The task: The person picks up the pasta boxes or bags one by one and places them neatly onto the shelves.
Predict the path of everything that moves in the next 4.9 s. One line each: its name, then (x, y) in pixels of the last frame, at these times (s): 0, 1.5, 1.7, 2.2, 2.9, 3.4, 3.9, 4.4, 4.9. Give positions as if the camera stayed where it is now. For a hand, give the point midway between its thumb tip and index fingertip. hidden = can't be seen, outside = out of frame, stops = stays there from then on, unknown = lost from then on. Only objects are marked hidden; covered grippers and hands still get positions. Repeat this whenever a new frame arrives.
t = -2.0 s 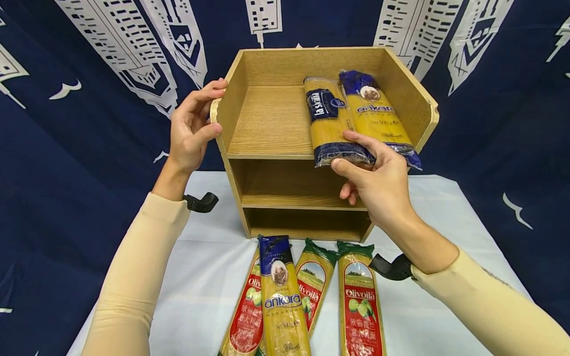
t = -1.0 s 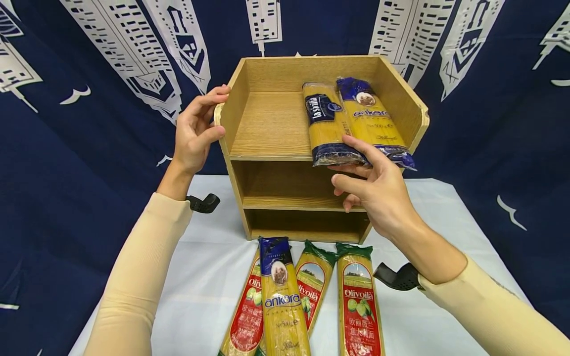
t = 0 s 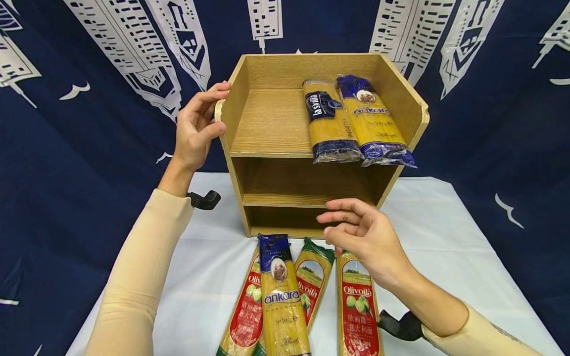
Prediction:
right hand: (332, 220) (296, 299) (293, 307) (290, 322) (291, 318) (290, 321) (290, 313) (294, 318) (298, 313)

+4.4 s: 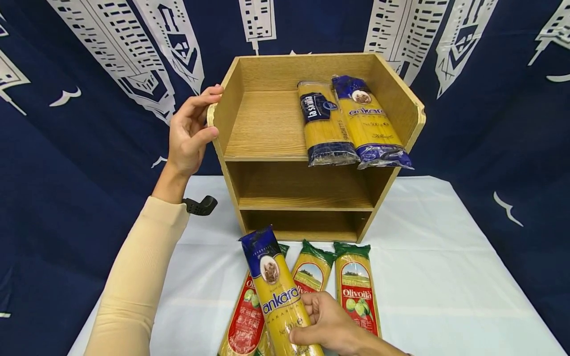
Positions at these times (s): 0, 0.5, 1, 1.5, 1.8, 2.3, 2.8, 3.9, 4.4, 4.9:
yellow and blue Ankara spaghetti bag: (282, 305) (286, 301) (291, 282) (289, 254) (286, 234) (282, 204) (283, 181) (283, 164) stops
right hand: (292, 323) (295, 319) (303, 300) (296, 267) (291, 247) (285, 216) (287, 191) (291, 175) (304, 195) (293, 205)

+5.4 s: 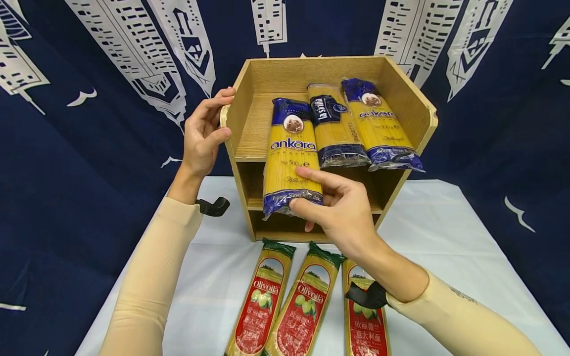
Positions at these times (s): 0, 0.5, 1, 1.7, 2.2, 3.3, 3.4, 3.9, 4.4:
yellow and blue Ankara spaghetti bag: (292, 155) (292, 141) (292, 134) (293, 124) stops
right hand: (301, 186) (300, 169) (300, 158) (302, 147) (303, 148) (332, 195) (337, 200) (354, 231) (376, 253)

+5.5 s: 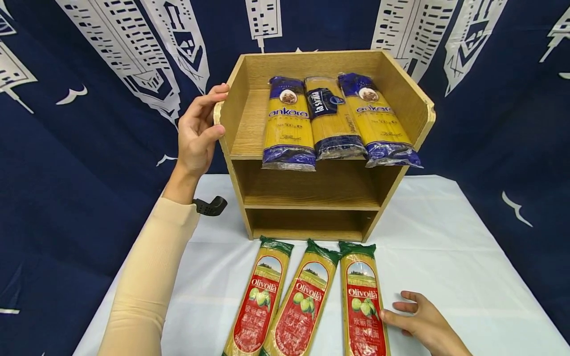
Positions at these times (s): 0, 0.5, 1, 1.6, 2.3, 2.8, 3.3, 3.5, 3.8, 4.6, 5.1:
red and green Olivoila spaghetti bag: (363, 306) (363, 306) (363, 305) (363, 305) (367, 309) (371, 309) (378, 307) (382, 306) (382, 301) (379, 280) (379, 265)
right hand: (397, 302) (384, 321) (374, 329) (372, 333) (374, 333) (375, 328) unknown

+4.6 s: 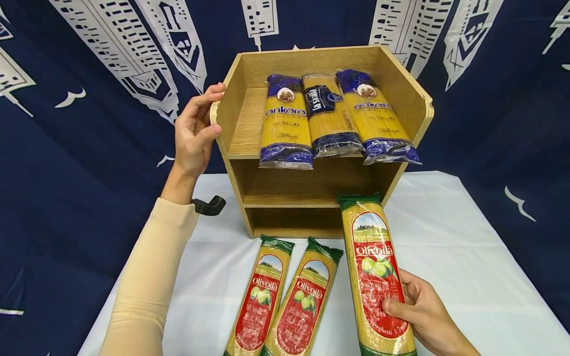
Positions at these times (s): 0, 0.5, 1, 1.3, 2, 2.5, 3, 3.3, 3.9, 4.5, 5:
red and green Olivoila spaghetti bag: (377, 279) (377, 265) (373, 248) (371, 237) (366, 211) (363, 208) (361, 207) (361, 206) (361, 203) (359, 185) (355, 173)
right hand: (383, 284) (383, 266) (379, 249) (378, 240) (373, 216) (371, 215) (377, 227) (377, 246) (369, 250) (371, 224) (367, 208)

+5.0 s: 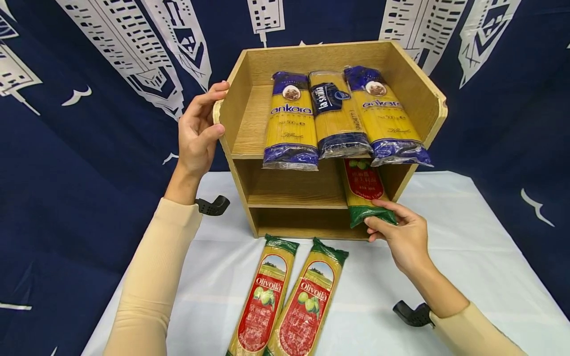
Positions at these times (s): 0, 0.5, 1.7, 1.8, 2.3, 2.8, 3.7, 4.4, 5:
right hand: (375, 210) (378, 215) (361, 221) (361, 223) (360, 259) (362, 294) (327, 315) (322, 313) (317, 310)

